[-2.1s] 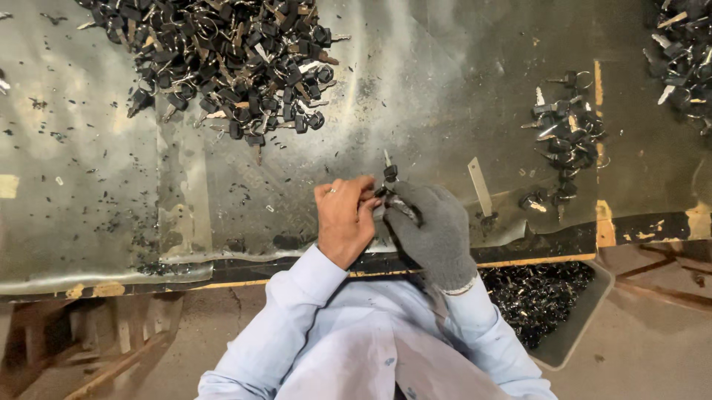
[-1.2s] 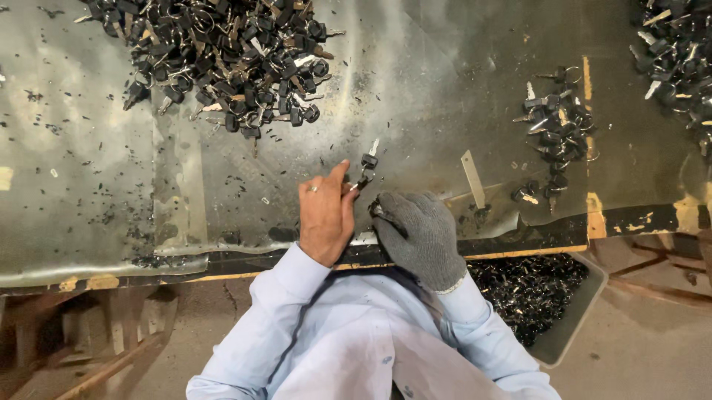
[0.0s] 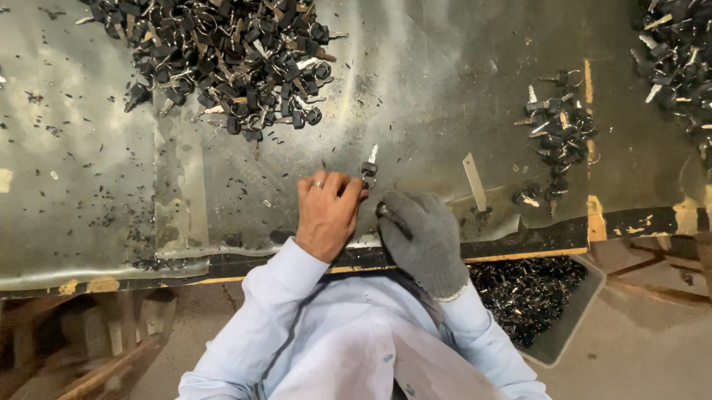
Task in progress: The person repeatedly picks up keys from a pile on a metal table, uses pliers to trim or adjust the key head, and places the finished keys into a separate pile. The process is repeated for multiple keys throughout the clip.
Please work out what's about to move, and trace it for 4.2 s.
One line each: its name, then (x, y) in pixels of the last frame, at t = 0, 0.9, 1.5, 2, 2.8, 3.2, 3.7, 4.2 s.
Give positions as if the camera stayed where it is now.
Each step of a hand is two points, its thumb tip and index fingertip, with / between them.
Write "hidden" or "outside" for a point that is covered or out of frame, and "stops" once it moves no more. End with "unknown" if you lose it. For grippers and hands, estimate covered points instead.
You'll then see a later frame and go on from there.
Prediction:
small metal pliers: (392, 219) (382, 201) (375, 199) (495, 198) (410, 223) (409, 201) (388, 205) (390, 203)
black-headed keys on a ring: hidden hidden hidden (364, 181) (374, 216) (384, 177) stops
left hand: (365, 193)/(362, 183) (352, 199)/(359, 187) (358, 196)/(361, 187) (374, 188)/(368, 151) (383, 222)/(376, 197) (368, 195)/(380, 181) (362, 202)/(365, 193) (354, 198)/(355, 178)
right hand: (387, 218)/(389, 198) (375, 203)/(375, 182) (372, 208)/(374, 175) (486, 194)/(498, 177) (391, 228)/(403, 197) (401, 207)/(420, 172) (381, 209)/(385, 186) (379, 203)/(383, 181)

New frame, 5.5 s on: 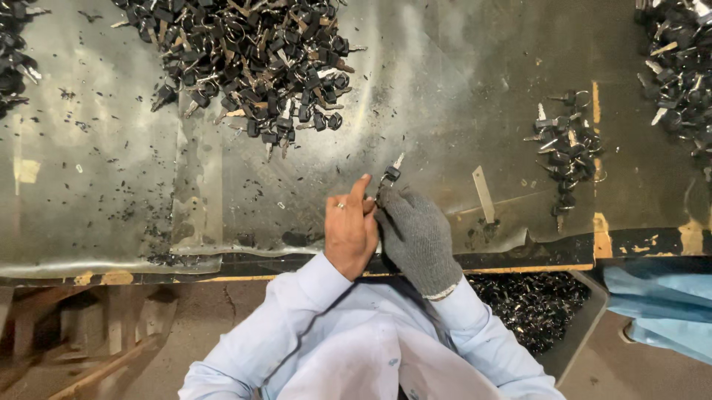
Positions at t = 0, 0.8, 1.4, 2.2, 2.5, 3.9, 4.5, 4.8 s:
small metal pliers: (386, 217) (388, 219) (387, 231) (423, 232) (494, 233) (450, 201) (403, 215) (402, 214)
black-headed keys on a ring: (388, 181) (379, 185) (376, 189) (379, 196) hidden hidden hidden hidden
black-headed keys on a ring: hidden hidden hidden hidden hidden (412, 183) (396, 191) (392, 194)
left hand: (368, 213)/(367, 178) (373, 216)/(374, 189) (350, 211)/(362, 186) (371, 225)/(377, 203) (282, 129)/(269, 100) (395, 204)/(414, 184) (377, 212)/(382, 206) (373, 210)/(383, 202)
right hand: (382, 212)/(383, 192) (388, 216)/(388, 198) (381, 236)/(388, 214) (423, 227)/(418, 196) (466, 235)/(489, 218) (430, 205)/(447, 186) (397, 221)/(402, 199) (394, 215)/(397, 195)

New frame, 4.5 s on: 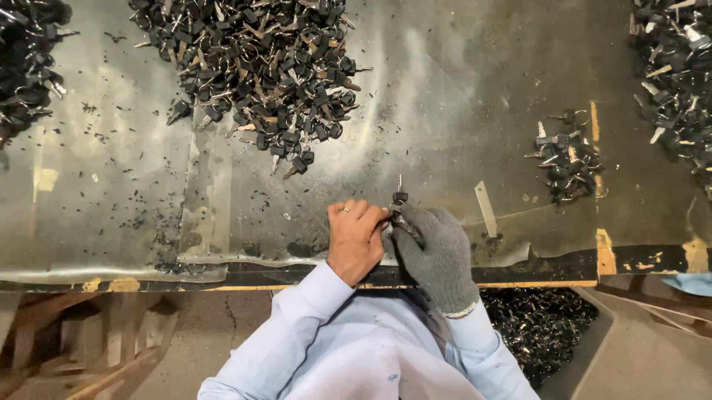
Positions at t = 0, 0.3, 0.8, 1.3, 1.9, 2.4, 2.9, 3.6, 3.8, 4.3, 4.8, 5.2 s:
small metal pliers: (405, 227) (404, 225) (395, 227) (401, 221) (402, 230) (394, 228) (520, 175) (426, 233) (423, 255) (416, 242) (403, 224) (403, 220)
black-headed keys on a ring: hidden hidden hidden hidden hidden hidden hidden (381, 212) (372, 228) (402, 200) (404, 197) (402, 193)
left hand: (380, 224)/(385, 217) (376, 222)/(386, 214) (382, 223)/(389, 214) (397, 207)/(407, 191) (375, 227)/(378, 220) (373, 222)/(381, 213) (339, 187)/(325, 162) (366, 219)/(374, 195) (362, 242)/(380, 222) (389, 219)/(391, 208) (380, 223)/(388, 215) (380, 214)/(389, 205)
right hand: (399, 232)/(404, 210) (396, 226)/(399, 207) (391, 224)/(393, 210) (410, 223)/(417, 201) (395, 231)/(402, 211) (390, 225)/(390, 208) (510, 174)/(522, 159) (414, 232)/(425, 207) (408, 258)/(416, 226) (405, 242)/(417, 218) (397, 226)/(399, 207) (395, 218)/(397, 200)

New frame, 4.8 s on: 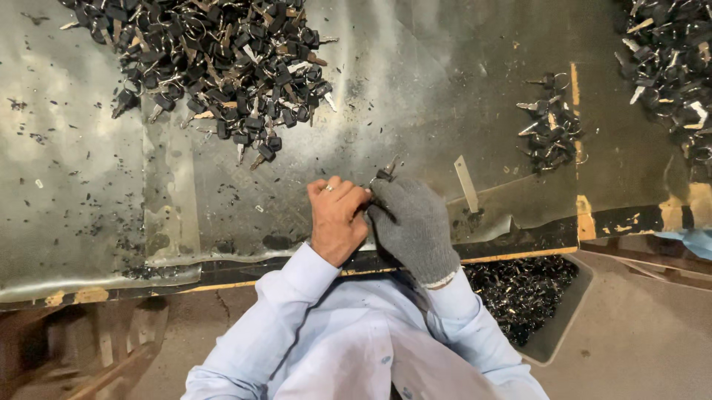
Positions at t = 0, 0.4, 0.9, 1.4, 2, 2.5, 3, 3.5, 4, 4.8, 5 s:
small metal pliers: (382, 208) (381, 204) (408, 227) (425, 186) (381, 211) (389, 204) (380, 200) (368, 206) (388, 227) (373, 228) (365, 220)
black-headed keys on a ring: (382, 179) (379, 174) (373, 223) (389, 178) (368, 183) (369, 178) (367, 173) (368, 170) (371, 182) (354, 185) (356, 186)
left hand: (359, 207)/(366, 199) (358, 198)/(366, 189) (383, 237)/(382, 201) (374, 199)/(384, 186) (357, 203)/(363, 197) (361, 198)/(363, 190) (362, 197)/(364, 188) (358, 200)/(364, 192) (356, 200)/(348, 165) (344, 204)/(341, 181) (348, 211)/(347, 185)
right hand: (375, 210)/(376, 191) (373, 203)/(373, 184) (386, 229)/(403, 190) (409, 185)/(443, 144) (374, 209)/(375, 187) (378, 205)/(385, 185) (371, 198)/(373, 185) (372, 197)/(371, 191) (383, 226)/(385, 206) (367, 230)/(371, 209) (360, 220)/(362, 201)

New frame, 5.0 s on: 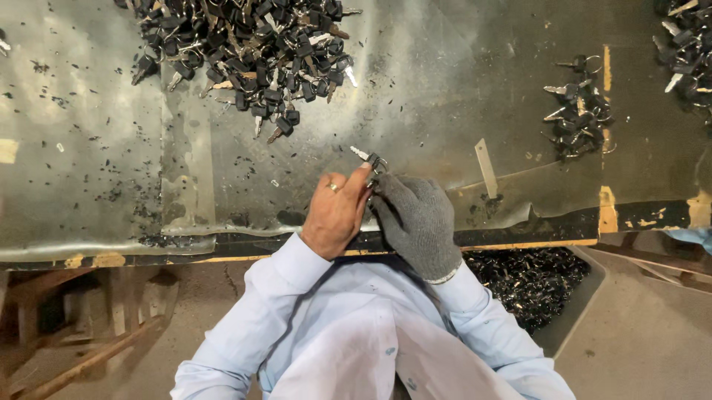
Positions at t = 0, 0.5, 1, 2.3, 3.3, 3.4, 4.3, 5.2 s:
small metal pliers: (384, 200) (386, 191) (392, 218) (496, 155) hidden hidden (438, 163) (429, 182)
black-headed keys on a ring: hidden hidden hidden hidden hidden hidden (384, 162) (393, 149)
left hand: (365, 192)/(366, 163) (360, 202)/(366, 166) (348, 193)/(359, 176) (305, 151)/(283, 119) (376, 205)/(375, 188) (377, 205)/(377, 189) (383, 170)/(383, 157) (385, 175)/(397, 151)
right hand: (379, 199)/(382, 180) (379, 193)/(379, 177) (383, 223)/(391, 199) (487, 156)/(496, 135) (574, 78)/(586, 63) (543, 85)/(549, 79) (423, 171)/(434, 151) (418, 185)/(436, 158)

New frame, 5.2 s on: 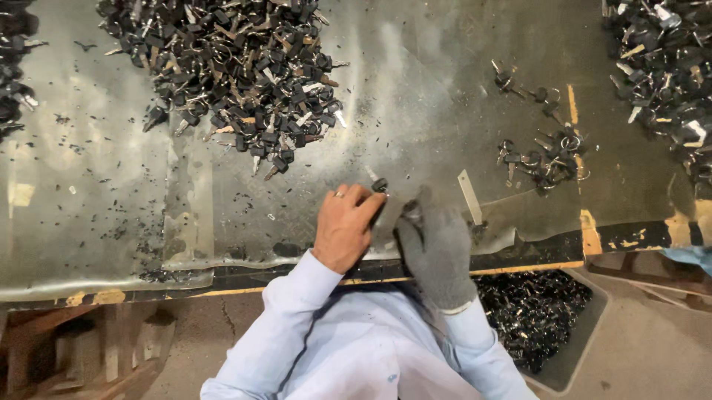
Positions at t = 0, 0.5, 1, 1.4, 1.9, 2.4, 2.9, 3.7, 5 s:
small metal pliers: (412, 216) (385, 228) (386, 219) (372, 223) (420, 238) (400, 223) (381, 225) (413, 232) (419, 244)
black-headed keys on a ring: (378, 187) (367, 204) (368, 201) (364, 194) (388, 242) (380, 192) (378, 196) (379, 187) hidden
left hand: (372, 210)/(382, 188) (355, 228)/(364, 217) (358, 219)/(364, 209) (356, 218)/(365, 205) (392, 261)/(381, 244) (370, 210)/(372, 196) (365, 223)/(372, 216) (374, 215)/(379, 198) (337, 231)/(346, 210)
right hand: (402, 219)/(416, 194) (376, 230)/(375, 206) (372, 225)/(382, 200) (369, 218)/(370, 204) (388, 247)/(410, 207) (398, 225)/(406, 193) (378, 224)/(379, 204) (397, 233)/(407, 200) (395, 247)/(411, 216)

